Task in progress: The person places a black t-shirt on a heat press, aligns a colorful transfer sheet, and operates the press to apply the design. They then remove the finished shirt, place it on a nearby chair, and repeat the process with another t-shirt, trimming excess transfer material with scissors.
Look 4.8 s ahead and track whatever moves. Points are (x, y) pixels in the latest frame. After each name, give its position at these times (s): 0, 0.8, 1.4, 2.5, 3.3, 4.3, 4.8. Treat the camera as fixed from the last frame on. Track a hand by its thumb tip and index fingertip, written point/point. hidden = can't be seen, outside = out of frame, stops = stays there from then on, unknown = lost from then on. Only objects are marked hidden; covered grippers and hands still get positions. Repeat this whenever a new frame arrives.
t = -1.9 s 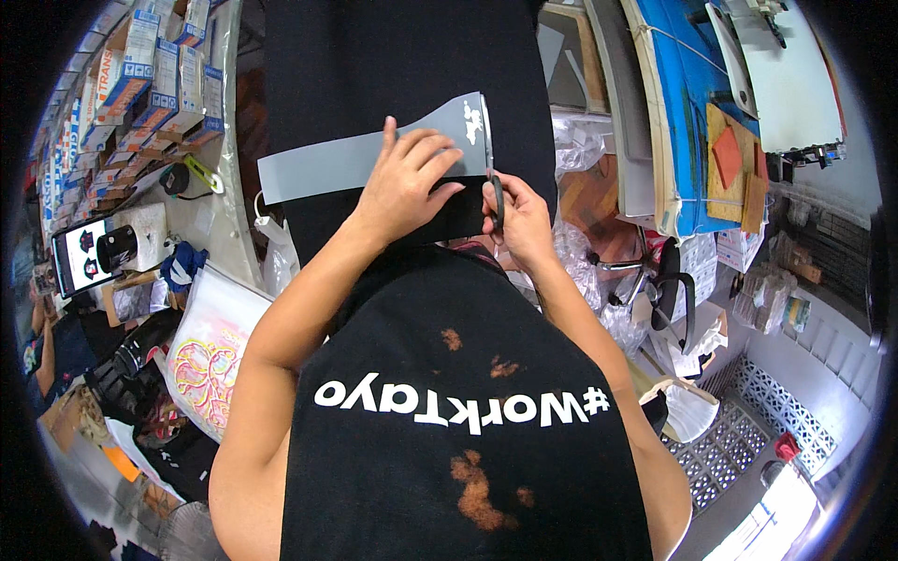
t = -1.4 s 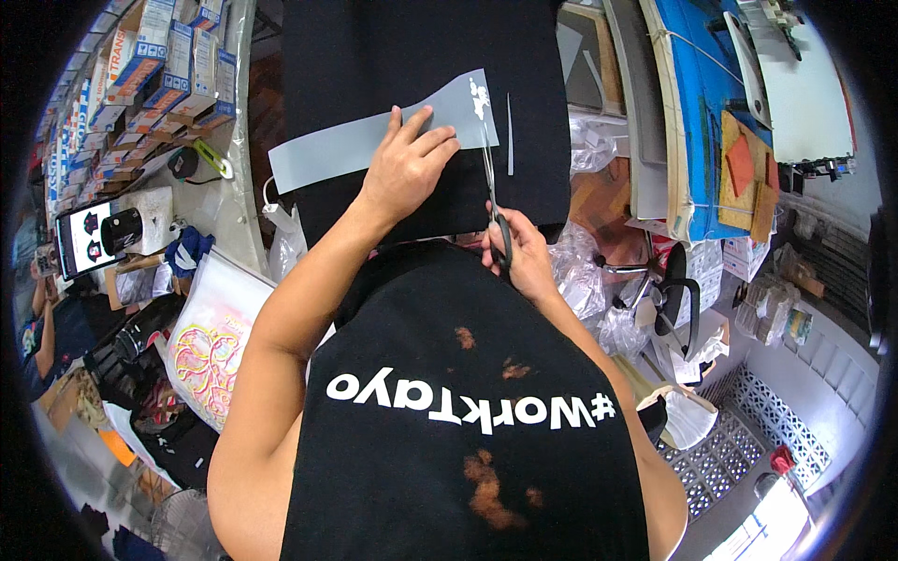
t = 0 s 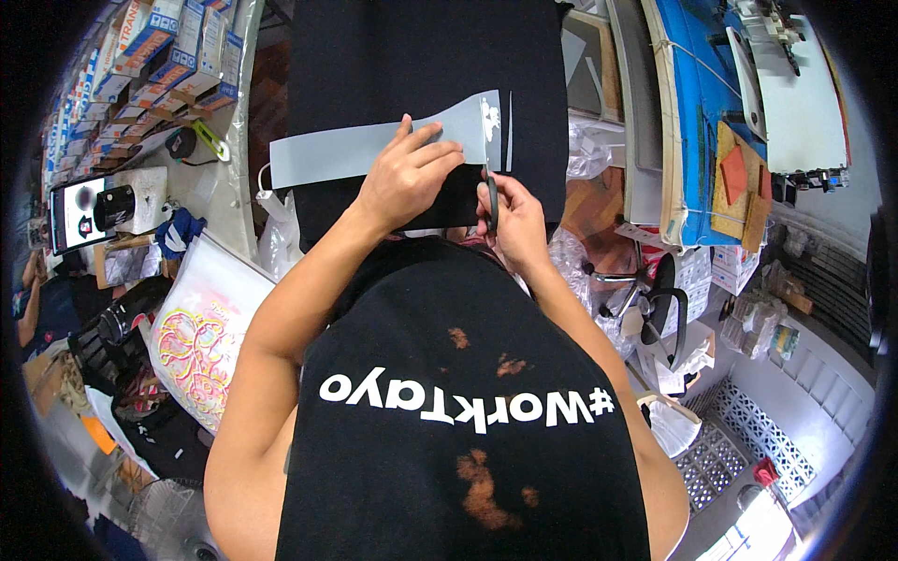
black-handled scissors: (490, 177) (572, 155) (549, 172) (521, 157) (531, 151) (511, 197) (504, 179)
small logo transfer piece: (491, 129) (491, 129) (477, 124) (507, 41) (505, 58) (450, 115) (452, 94)
left hand: (443, 164)/(458, 155) (301, 251)/(293, 239) (485, 110)/(480, 86) (462, 13)/(477, 25) (506, 39)/(498, 18) (483, 104)/(453, 99) (480, 77)/(469, 81)
right hand: (478, 188)/(477, 178) (560, 157)/(564, 135) (534, 205)/(544, 172) (487, 208)/(494, 159) (492, 198)/(509, 152) (478, 277)/(480, 200) (471, 255)/(477, 192)

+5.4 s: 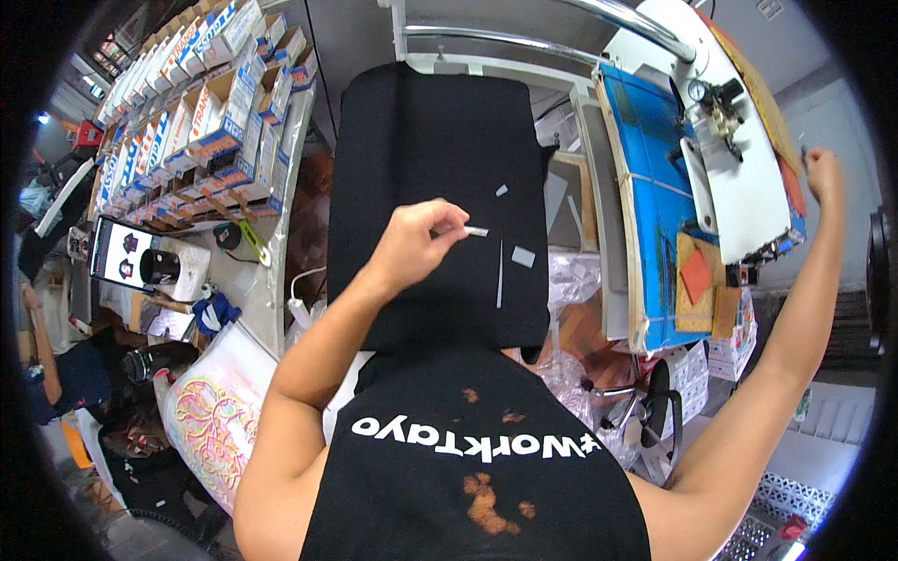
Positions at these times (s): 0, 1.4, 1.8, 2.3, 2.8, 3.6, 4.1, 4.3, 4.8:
small logo transfer piece: (471, 230) (493, 115) (481, 116) stops
left hand: (459, 232)/(456, 228) (436, 91)/(443, 86) (453, 138)/(468, 122) (452, 141)/(469, 124) (452, 142)/(469, 128) (452, 144)/(468, 132) (478, 149)/(482, 143) (523, 259)/(526, 226) (502, 305)/(512, 290)
right hand: (805, 157)/(808, 155) (513, 118)/(512, 126) (501, 123)/(509, 119) (489, 145)/(499, 127) (491, 145)/(500, 131) (493, 147)/(500, 133) (567, 139)/(572, 137) (706, 231)/(710, 230) (717, 253)/(730, 261)

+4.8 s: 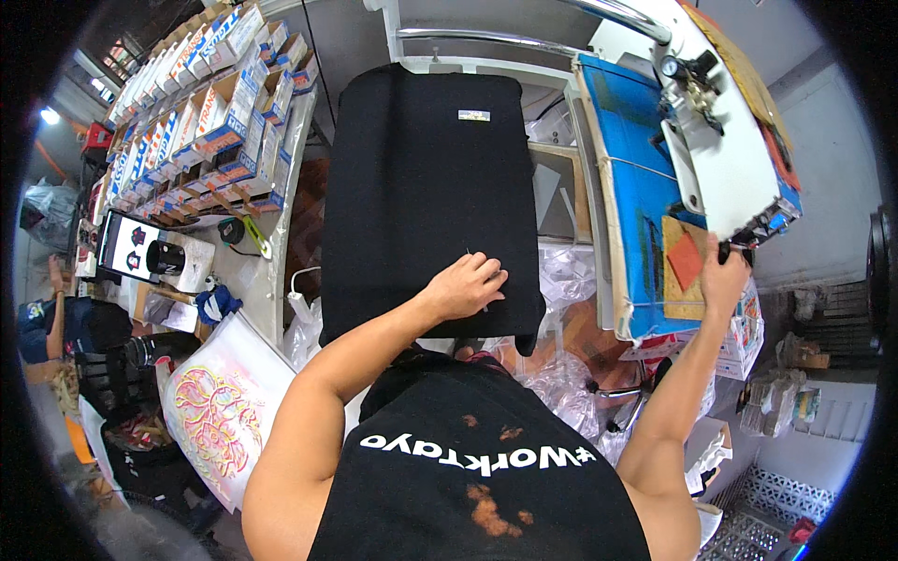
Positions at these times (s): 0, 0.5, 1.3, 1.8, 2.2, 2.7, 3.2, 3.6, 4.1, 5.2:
blue and white heat press head: (681, 175) (590, 164) (514, 161) (502, 211) (516, 200) stops
left hand: (493, 293)/(502, 278) (425, 323)/(425, 321) (388, 394)/(381, 385) (482, 479)/(482, 479) (474, 560)/(471, 559) outside outside outside outside outside
right hand: (711, 235)/(726, 244) (622, 240)/(685, 222) (538, 193)/(617, 142) (529, 196)/(585, 150) unknown

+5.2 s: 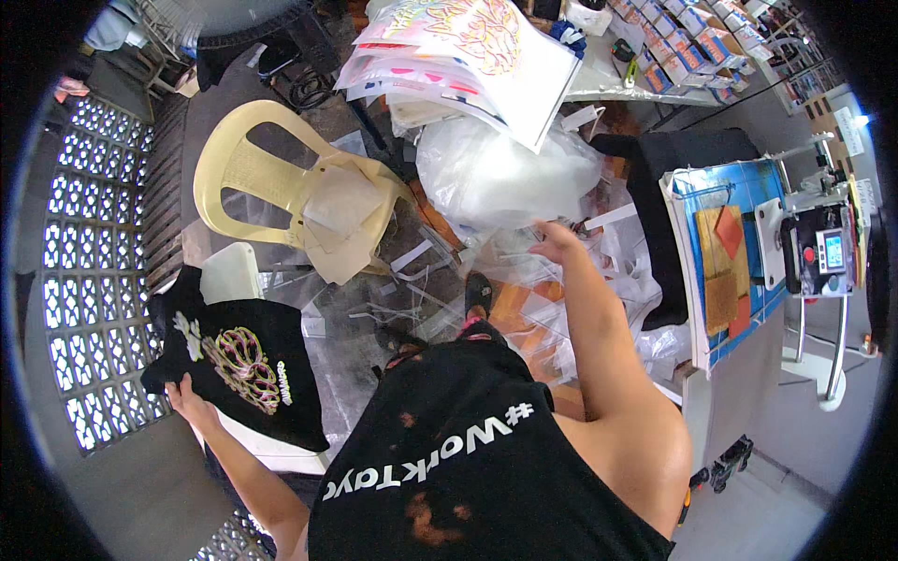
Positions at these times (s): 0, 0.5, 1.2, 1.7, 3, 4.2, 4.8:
black t-shirt with colorful fox print: (246, 367) (446, 295) (652, 445) (745, 418) (703, 346) stops
small clear backing film: hidden hidden hidden (753, 490) (768, 372) hidden hidden
left hand: (186, 375)/(175, 369) (410, 353)/(411, 303) (659, 399)/(696, 400) (822, 353)/(821, 345) (723, 390)/(729, 389) (698, 303)/(695, 291) (778, 243)/(760, 212)
right hand: (539, 226)/(539, 227) (416, 398)/(404, 385) (676, 523)/(695, 510) (762, 508)/(770, 501) (770, 378)/(774, 373) (754, 360)/(758, 351) (723, 433)/(726, 426)

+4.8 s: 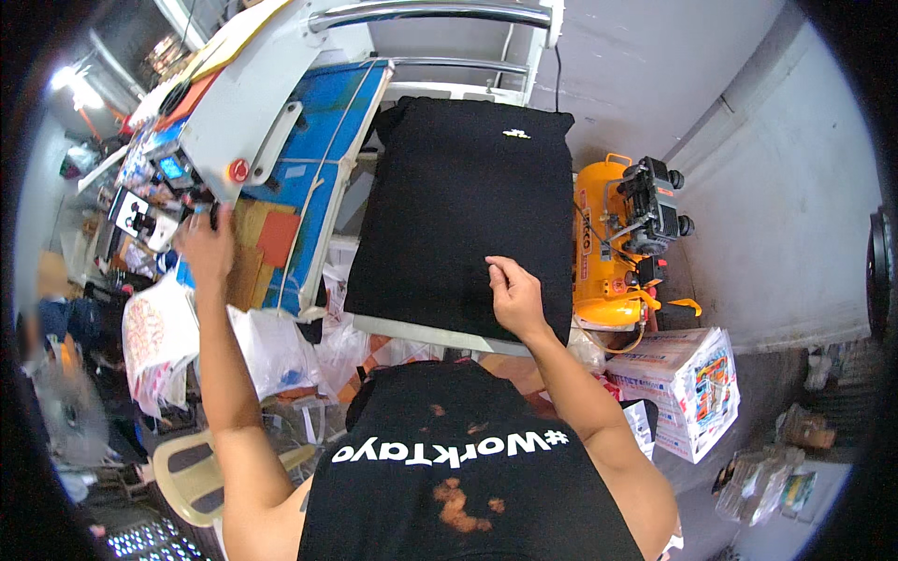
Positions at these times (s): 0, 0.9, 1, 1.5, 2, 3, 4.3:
plain black t-shirt: (284, 212) (284, 212) (284, 212) (284, 212) (284, 212) (261, 204) (247, 309)
blue and white heat press head: (267, 161) (317, 175) (317, 175) (429, 146) (445, 158) (492, 161) (492, 161)
left hand: (216, 203)/(204, 215) (244, 352)/(248, 343) (237, 336)/(245, 334) (215, 284)/(210, 276) (224, 316)/(219, 318) (204, 167)/(220, 162) (152, 269)/(155, 263)
right hand: (491, 269)/(487, 258) (222, 334)/(220, 291) (257, 262)/(277, 225) (458, 172)/(536, 165) (464, 192)/(553, 185) (239, 116)/(241, 129) (299, 349)/(292, 323)

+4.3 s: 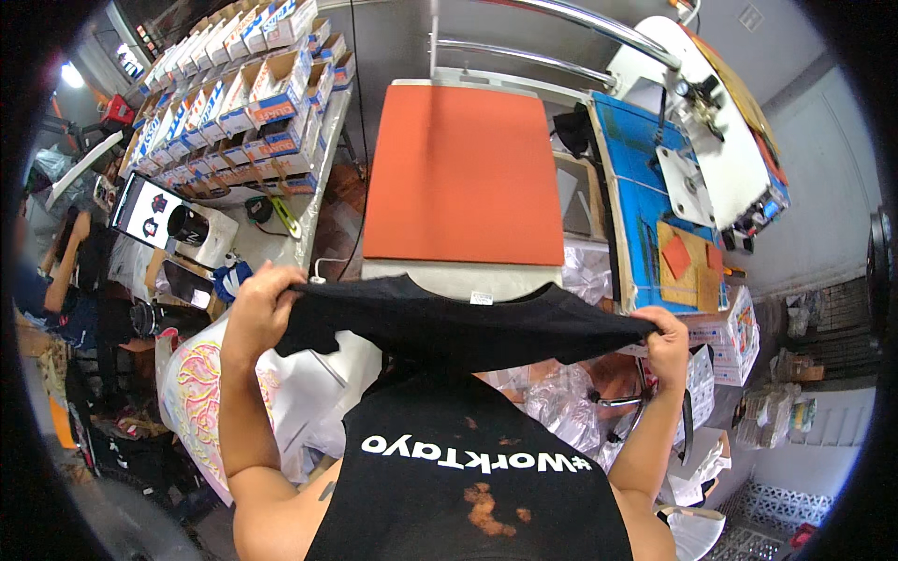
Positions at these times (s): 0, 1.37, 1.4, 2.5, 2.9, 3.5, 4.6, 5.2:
plain black t-shirt: (463, 330) (460, 211) (460, 209) (460, 211) (464, 215) (457, 223) (461, 227) (453, 219)
left hand: (292, 298)/(301, 287) (405, 84)/(401, 79) (422, 89)/(423, 82) (390, 80)/(384, 79) (437, 90)/(429, 91) (335, 262)/(348, 266) (366, 263)/(375, 270) (336, 115)/(354, 127)
right hand: (650, 341)/(638, 320) (538, 97)/(545, 93) (517, 100)/(523, 92) (528, 91)/(536, 91) (503, 96)/(514, 99) (574, 273)/(560, 277) (551, 275)/(537, 286) (587, 151)/(575, 153)

